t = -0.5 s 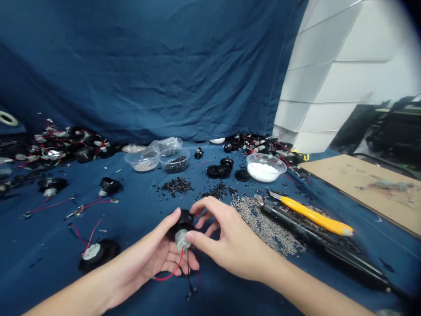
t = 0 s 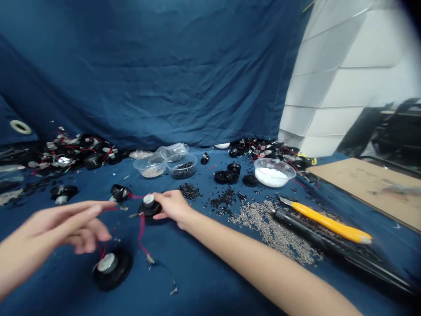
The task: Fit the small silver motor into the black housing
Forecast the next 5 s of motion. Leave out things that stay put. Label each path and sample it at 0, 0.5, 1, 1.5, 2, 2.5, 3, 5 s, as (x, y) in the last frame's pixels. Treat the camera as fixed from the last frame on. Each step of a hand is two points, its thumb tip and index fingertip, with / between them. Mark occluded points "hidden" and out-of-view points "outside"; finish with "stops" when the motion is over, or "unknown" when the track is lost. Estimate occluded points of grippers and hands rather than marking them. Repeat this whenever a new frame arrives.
empty round black housing: (232, 176) (233, 170) (235, 163) (208, 245) (209, 247) stops
right hand: (151, 195)/(147, 204) (216, 171)/(216, 164) (230, 169)/(229, 165) (226, 266)/(218, 258) (226, 205)/(222, 198) (225, 201)/(223, 203) (227, 195)/(222, 193) (415, 186)/outside

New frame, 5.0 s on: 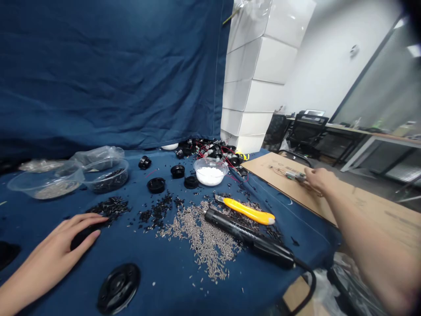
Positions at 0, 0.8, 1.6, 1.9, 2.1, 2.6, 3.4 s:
small silver motor with wires: (301, 178) (307, 164) (126, 238) (130, 247) (128, 250) (126, 250) (118, 239)
left hand: (98, 229)/(105, 221) (101, 234)/(109, 222) (124, 261)/(129, 235) (133, 264)/(135, 248) (133, 263)/(135, 249) (129, 256)/(131, 252) (118, 241)/(121, 238)
right hand: (300, 172)/(306, 178) (303, 162)/(303, 160) (114, 269)/(125, 233) (115, 280)/(132, 242) (118, 266)/(131, 245) (124, 246)/(128, 246) (155, 207)/(158, 211)

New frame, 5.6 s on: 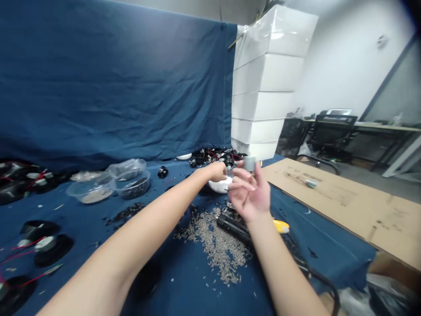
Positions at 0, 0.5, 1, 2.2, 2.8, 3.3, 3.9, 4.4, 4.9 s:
small silver motor with wires: (249, 164) (236, 167) (156, 224) (157, 236) (162, 237) (163, 242) (169, 241) (172, 251) (158, 252)
tiny white plastic gear: hidden hidden (141, 220) (150, 235) (153, 239) (156, 243) (158, 244) hidden hidden
right hand: (254, 161)/(230, 160) (239, 162)/(221, 166) (154, 228)/(160, 234) (149, 244)/(157, 252) (155, 242)/(164, 251) (153, 248)/(166, 257) (160, 249)/(168, 250) (172, 267)/(176, 257) (171, 240)/(166, 242)

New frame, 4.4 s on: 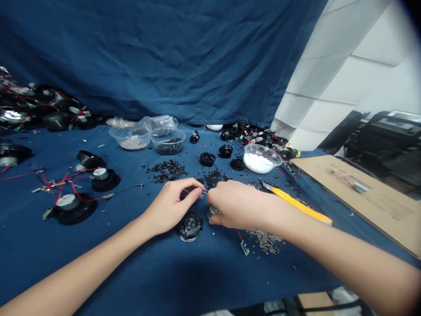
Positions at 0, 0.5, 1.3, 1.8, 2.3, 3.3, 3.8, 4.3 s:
empty round black housing: (189, 226) (189, 226) (189, 226) (189, 226) (185, 237) (144, 221) stops
small silver motor with wires: (214, 209) (206, 206) (211, 220) (214, 226) (209, 222) (215, 220) (215, 219) (214, 222)
left hand: (204, 190)/(207, 196) (220, 219)/(216, 203) (219, 231)/(216, 204) (220, 239)/(212, 222) (210, 187)/(212, 185) (207, 184)/(207, 178) (209, 190)/(214, 188) (210, 193)/(218, 194)
right hand: (213, 221)/(217, 214) (223, 198)/(217, 199) (214, 203)/(209, 187) (202, 201)/(204, 211) (206, 195)/(203, 208) (213, 191)/(208, 205) (210, 194)/(202, 204) (209, 197)/(207, 214)

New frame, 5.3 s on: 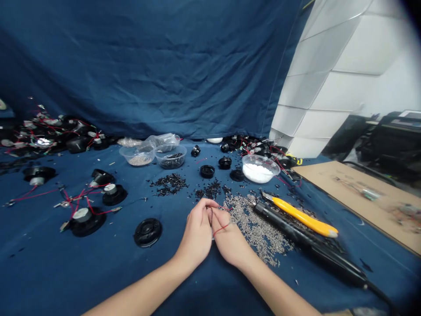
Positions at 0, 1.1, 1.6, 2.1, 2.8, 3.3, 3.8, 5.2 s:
empty round black housing: (148, 232) (148, 232) (148, 232) (148, 232) (148, 232) (171, 229) (196, 227) (185, 208)
small silver motor with wires: (212, 233) (211, 231) (210, 232) (211, 235) (210, 227) (224, 203) (204, 201) (205, 201)
tiny white plastic gear: hidden hidden hidden hidden (208, 239) (219, 216) hidden (192, 203)
left hand: (209, 206)/(219, 208) (211, 205)/(217, 202) (209, 197)/(216, 198) (210, 202)/(219, 200) (213, 192)/(213, 186) unknown
right hand: (210, 210)/(207, 223) (210, 207)/(206, 219) (211, 209)/(204, 220) (213, 214)/(211, 224) (208, 225)/(210, 229) (221, 199)/(216, 195) (199, 203)/(204, 194) (199, 205)/(207, 194)

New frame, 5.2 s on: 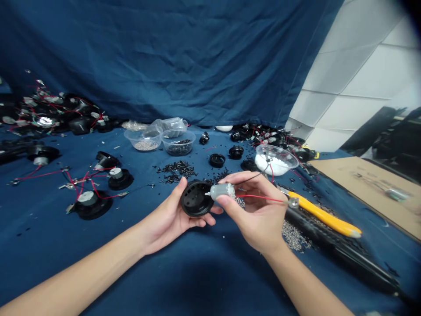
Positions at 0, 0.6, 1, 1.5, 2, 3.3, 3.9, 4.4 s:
empty round black housing: (197, 198) (200, 203) (200, 202) (199, 203) (199, 196) (203, 201) (204, 191) (203, 198)
small silver motor with wires: (223, 192) (215, 196) (209, 201) (215, 196) (226, 189) hidden (232, 206) (235, 209)
tiny white plastic gear: (208, 194) (200, 197) (197, 201) (202, 199) (213, 200) hidden hidden hidden
left hand: (189, 176)/(216, 201) (192, 179)/(219, 206) (192, 179)/(219, 201) (191, 180)/(219, 204) (205, 199)/(212, 200) (203, 213)/(203, 206) (199, 191)/(205, 185) (193, 186)/(207, 191)
right hand: (216, 196)/(227, 185) (210, 203)/(219, 189) (206, 208)/(212, 193) (212, 200)/(219, 189) (225, 186)/(226, 181) (216, 194)/(225, 204) (210, 201)/(205, 194) (211, 204)/(203, 200)

